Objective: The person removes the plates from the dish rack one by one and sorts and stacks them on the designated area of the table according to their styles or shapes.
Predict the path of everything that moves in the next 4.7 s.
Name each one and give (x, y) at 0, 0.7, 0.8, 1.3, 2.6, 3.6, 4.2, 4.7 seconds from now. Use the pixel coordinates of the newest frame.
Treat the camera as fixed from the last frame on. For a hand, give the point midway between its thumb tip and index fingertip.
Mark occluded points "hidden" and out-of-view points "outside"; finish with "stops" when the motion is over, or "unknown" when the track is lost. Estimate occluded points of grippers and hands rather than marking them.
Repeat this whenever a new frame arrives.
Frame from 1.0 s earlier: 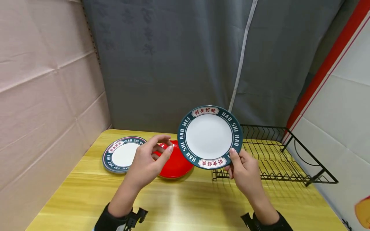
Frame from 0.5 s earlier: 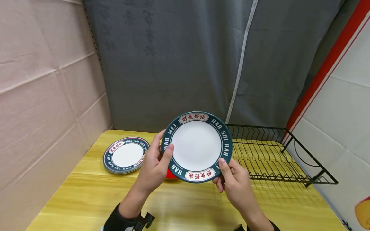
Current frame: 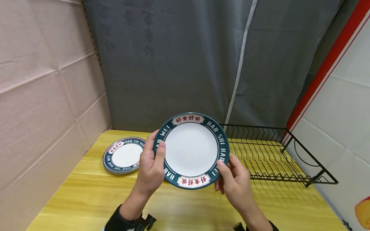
white plate with teal lettered rim: (191, 150) (196, 157) (198, 162) (199, 162) (197, 164) (133, 136) (123, 152) (123, 154)
left hand: (165, 137) (173, 142) (177, 145) (179, 145) (178, 146) (110, 128) (98, 148) (100, 153)
right hand: (219, 160) (228, 147) (228, 149) (227, 153) (223, 154) (233, 150) stops

